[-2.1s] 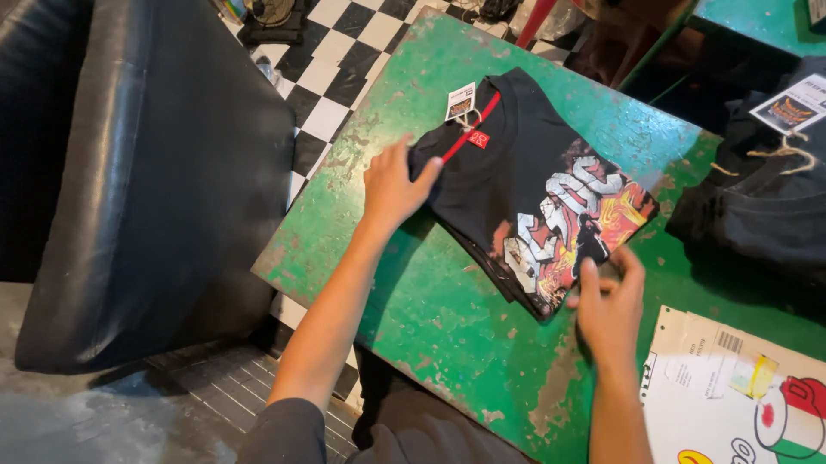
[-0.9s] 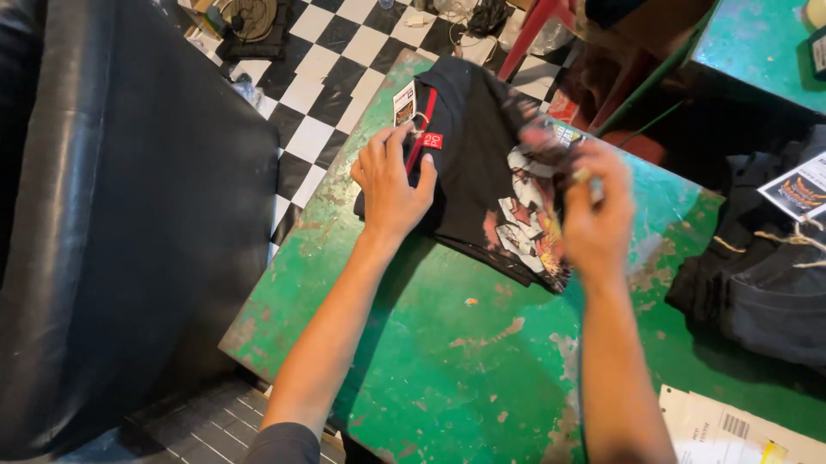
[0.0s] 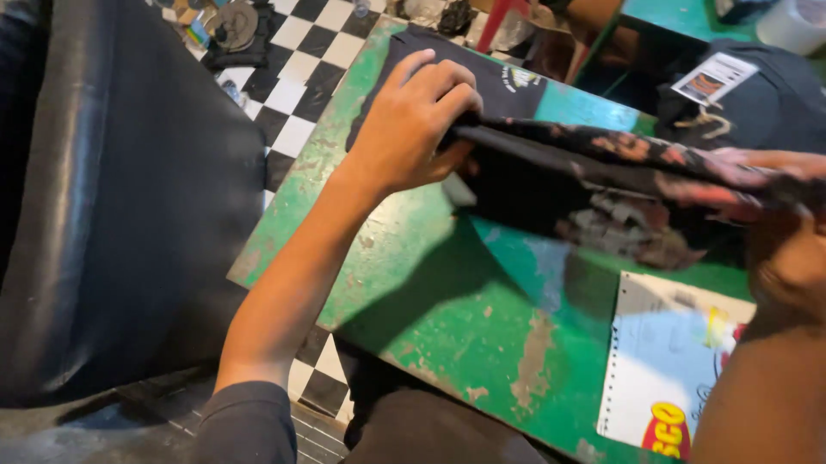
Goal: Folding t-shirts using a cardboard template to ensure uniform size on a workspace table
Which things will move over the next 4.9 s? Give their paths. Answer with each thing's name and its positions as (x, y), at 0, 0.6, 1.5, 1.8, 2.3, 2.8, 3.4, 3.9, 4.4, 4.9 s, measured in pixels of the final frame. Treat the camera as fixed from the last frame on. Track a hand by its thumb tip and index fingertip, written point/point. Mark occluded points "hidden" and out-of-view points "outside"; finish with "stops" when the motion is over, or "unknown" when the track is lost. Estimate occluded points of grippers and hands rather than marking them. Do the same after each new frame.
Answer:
black AC/DC graphic t-shirt: (607, 187) (535, 311) (568, 325) (665, 362) (631, 360) (550, 318) (537, 313) (544, 315) (535, 309) (546, 317)
left hand: (460, 143)/(470, 112) (434, 345)/(433, 337) (563, 346)/(584, 326) (586, 333)/(601, 307) (510, 308)/(521, 274) (425, 279)/(432, 247) (420, 274)/(426, 243) (423, 272)/(429, 243) stops
right hand: (772, 199)/(741, 183) (601, 396)/(610, 379) (563, 318)/(570, 300) outside outside (696, 389)/(732, 381) (658, 403)/(701, 386) (666, 389)/(742, 378) (815, 415)/(823, 400) (621, 352)/(623, 339)

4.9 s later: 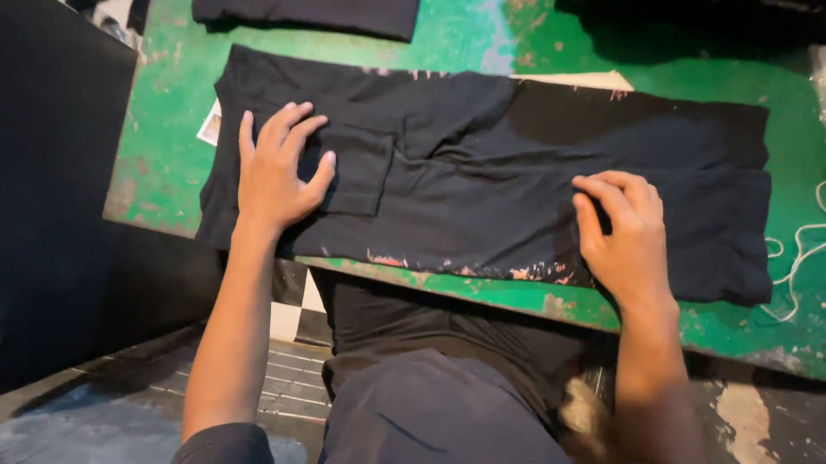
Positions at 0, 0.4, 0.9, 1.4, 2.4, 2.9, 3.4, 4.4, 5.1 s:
black AC/DC graphic t-shirt: (484, 180) (482, 174) (484, 165) (493, 180) (475, 177) (456, 196) (447, 189) (439, 189) (471, 190)
left hand: (330, 158)/(323, 123) (330, 154)/(326, 123) (488, 210)/(487, 202) (474, 194)/(470, 197) (233, 239)/(259, 242) (231, 233)/(193, 234) (341, 194)/(301, 151) (353, 210)/(349, 178) (302, 166)/(308, 165)
right hand: (576, 200)/(575, 184) (570, 203)/(571, 203) (641, 252)/(640, 244) (596, 210)/(600, 212) (571, 198)/(578, 205) (337, 304)/(337, 293) (485, 147)/(490, 140) (486, 182)/(477, 171) (623, 200)/(618, 191)

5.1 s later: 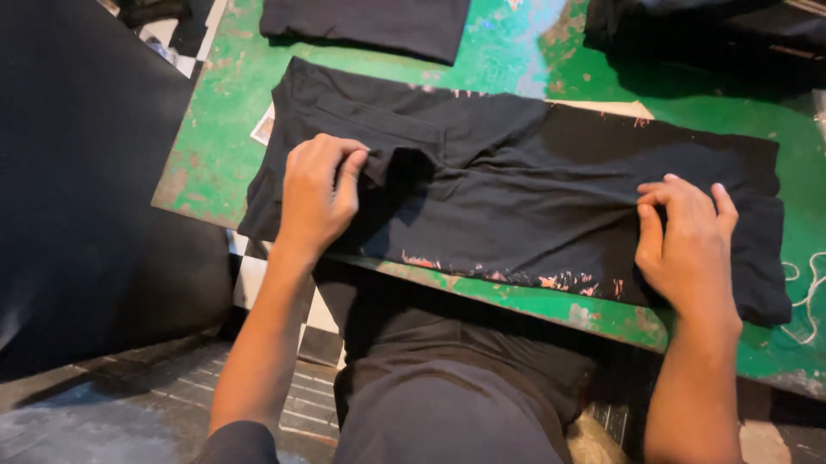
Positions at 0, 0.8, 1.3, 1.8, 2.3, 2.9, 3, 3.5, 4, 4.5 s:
black AC/DC graphic t-shirt: (510, 193) (500, 211) (501, 212) (502, 217) (498, 211) (515, 212) (509, 209) (508, 212) (512, 221) (519, 229)
left hand: (359, 159)/(363, 159) (370, 177)/(368, 125) (376, 146)/(373, 118) (377, 144)/(374, 121) (374, 143)/(371, 121) (378, 143)/(375, 119) (377, 142)/(375, 119) (376, 146)/(374, 123) (370, 145)/(368, 109) (325, 98)/(324, 79)
right hand: (648, 214)/(644, 205) (677, 294)/(702, 264) (629, 210)/(636, 193) (699, 195)/(698, 198) (646, 321)/(640, 305) (592, 289)/(607, 239) (640, 298)/(665, 254) (522, 227)/(541, 181) (629, 235)/(637, 199) (742, 201)/(741, 189)

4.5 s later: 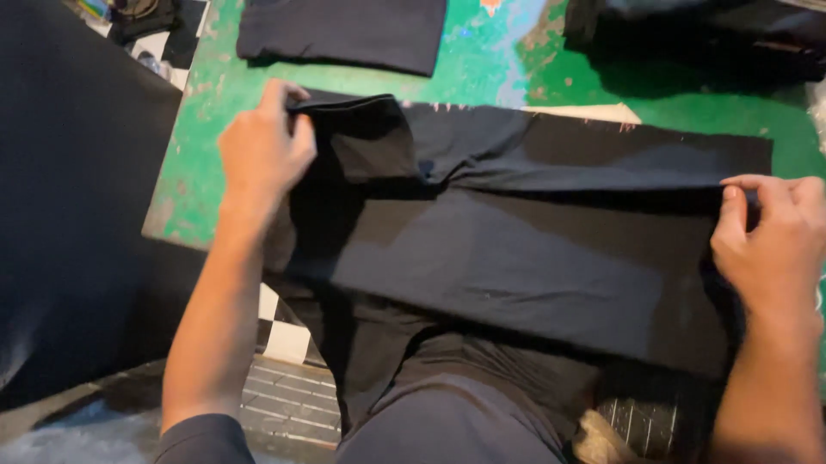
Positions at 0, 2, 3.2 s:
black AC/DC graphic t-shirt: (503, 238) (357, 181) (500, 119)
cardboard folding template: (600, 113) (579, 214) (474, 247)
left hand: (300, 118)/(298, 99) outside (314, 32)/(323, 19)
right hand: (733, 198)/(731, 185) (728, 318)/(707, 270) (664, 124)/(721, 73)

